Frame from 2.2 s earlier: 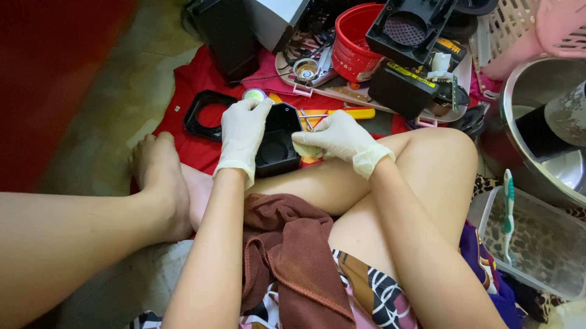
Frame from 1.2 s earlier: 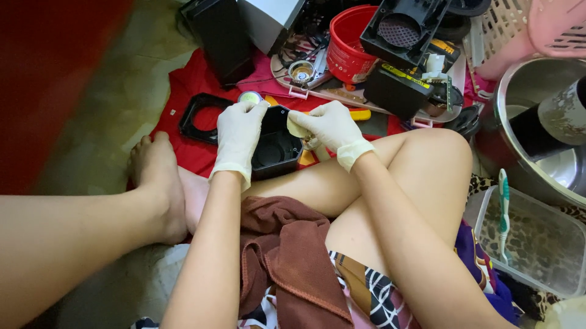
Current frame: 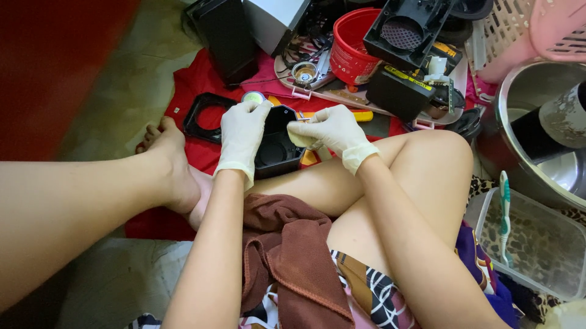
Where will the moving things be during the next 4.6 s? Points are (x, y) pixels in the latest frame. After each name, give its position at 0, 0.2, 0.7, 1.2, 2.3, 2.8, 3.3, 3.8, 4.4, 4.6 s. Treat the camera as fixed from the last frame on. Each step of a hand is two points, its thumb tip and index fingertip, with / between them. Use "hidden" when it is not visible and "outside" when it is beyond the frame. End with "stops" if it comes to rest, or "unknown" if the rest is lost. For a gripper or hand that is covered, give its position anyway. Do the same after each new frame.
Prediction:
right hand: (290, 132)/(302, 133) (291, 126)/(302, 129) (288, 136)/(300, 134) (288, 135)/(299, 136) (297, 125)/(309, 131) (299, 124)/(308, 130) (300, 130)/(309, 134) stops

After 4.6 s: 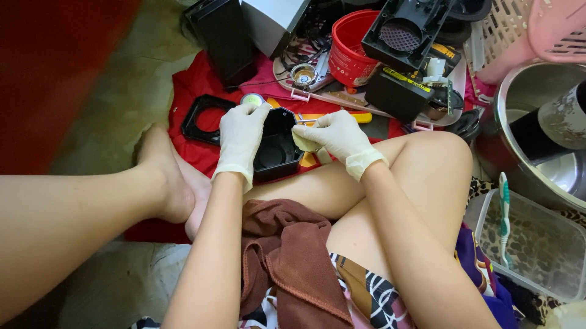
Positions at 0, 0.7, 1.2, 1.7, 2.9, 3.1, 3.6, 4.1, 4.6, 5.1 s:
round beige sanding pad: (304, 141) (304, 141) (304, 142) (304, 142) (299, 132) (285, 126) (279, 163) (290, 155) (307, 136) (308, 139)
open black plastic speaker casing: (275, 146) (274, 146) (274, 147) (275, 147) (276, 142) (263, 135) (251, 169) (263, 160) (279, 145) (282, 144)
left hand: (268, 105)/(265, 115) (269, 105)/(267, 114) (268, 105)/(266, 115) (267, 106)/(265, 116) (270, 99)/(266, 109) (256, 93)/(247, 102) (246, 133)/(238, 135) (252, 122)/(247, 124) (270, 106)/(266, 106) (275, 104)/(270, 109)
right hand: (295, 132)/(305, 140) (294, 134)/(306, 140) (294, 135)/(306, 142) (293, 134)/(304, 142) (292, 122)/(298, 134) (281, 115)/(293, 133) (273, 155)/(287, 175) (283, 148)/(296, 162) (301, 126)/(312, 144) (302, 130)/(313, 147)

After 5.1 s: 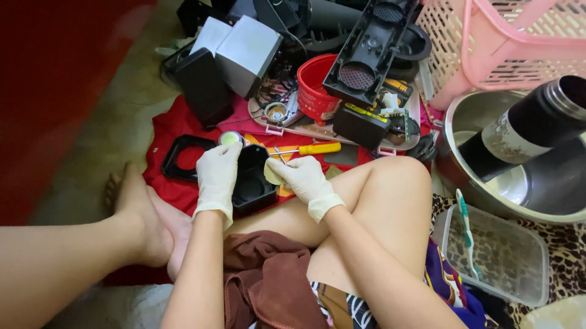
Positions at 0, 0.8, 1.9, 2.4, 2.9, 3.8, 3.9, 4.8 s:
right hand: (268, 166)/(280, 180) (262, 157)/(275, 176) (262, 160)/(273, 175) (267, 155)/(276, 174) (267, 154)/(276, 175) (262, 158)/(275, 173) (265, 155)/(276, 174) (261, 158)/(272, 175)

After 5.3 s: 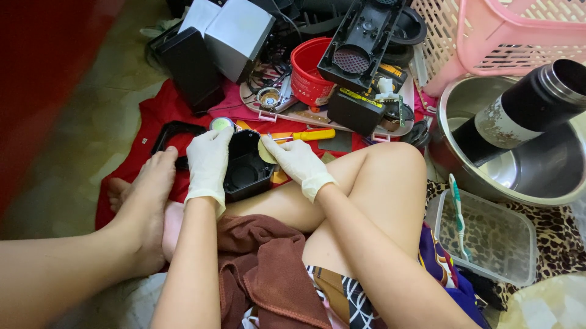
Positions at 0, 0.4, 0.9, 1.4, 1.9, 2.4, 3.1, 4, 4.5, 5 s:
right hand: (261, 138)/(268, 161) (255, 143)/(266, 163) (249, 151)/(263, 161) (254, 147)/(264, 163) (253, 148)/(262, 164) (256, 142)/(264, 165) (254, 142)/(265, 158) (254, 147)/(264, 152) stops

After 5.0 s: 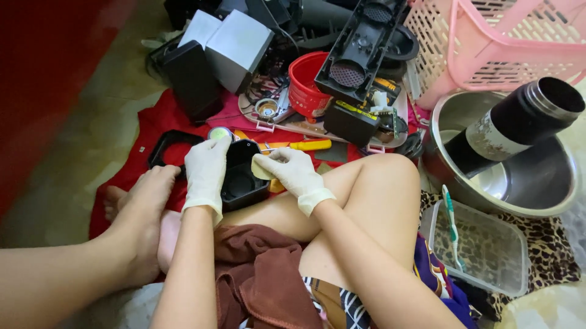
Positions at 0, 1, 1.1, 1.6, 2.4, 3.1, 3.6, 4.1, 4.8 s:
round beige sanding pad: (262, 169) (269, 151) (270, 152) (266, 162) (268, 152) (266, 154) stops
right hand: (252, 159)/(263, 161) (264, 145)/(271, 148) (263, 143)/(272, 144) (249, 163)/(266, 140) (256, 151)/(265, 154) (251, 148)/(260, 144) (243, 158)/(260, 143) (245, 161)/(261, 139) (247, 161)/(262, 139)

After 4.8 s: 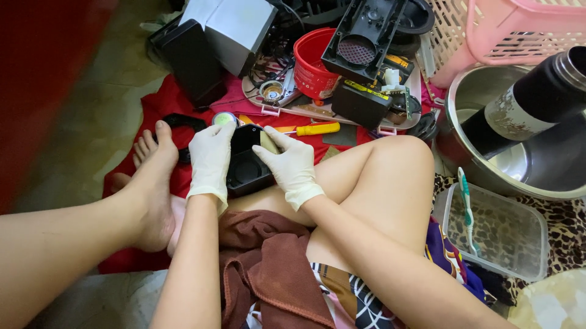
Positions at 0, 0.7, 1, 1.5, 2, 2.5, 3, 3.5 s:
right hand: (251, 147)/(266, 125) (250, 148)/(264, 127) (251, 148)/(265, 126) (253, 147)/(264, 121) (253, 147)/(263, 119) (253, 148)/(269, 125) (256, 150)/(272, 134) (258, 146)/(278, 139)

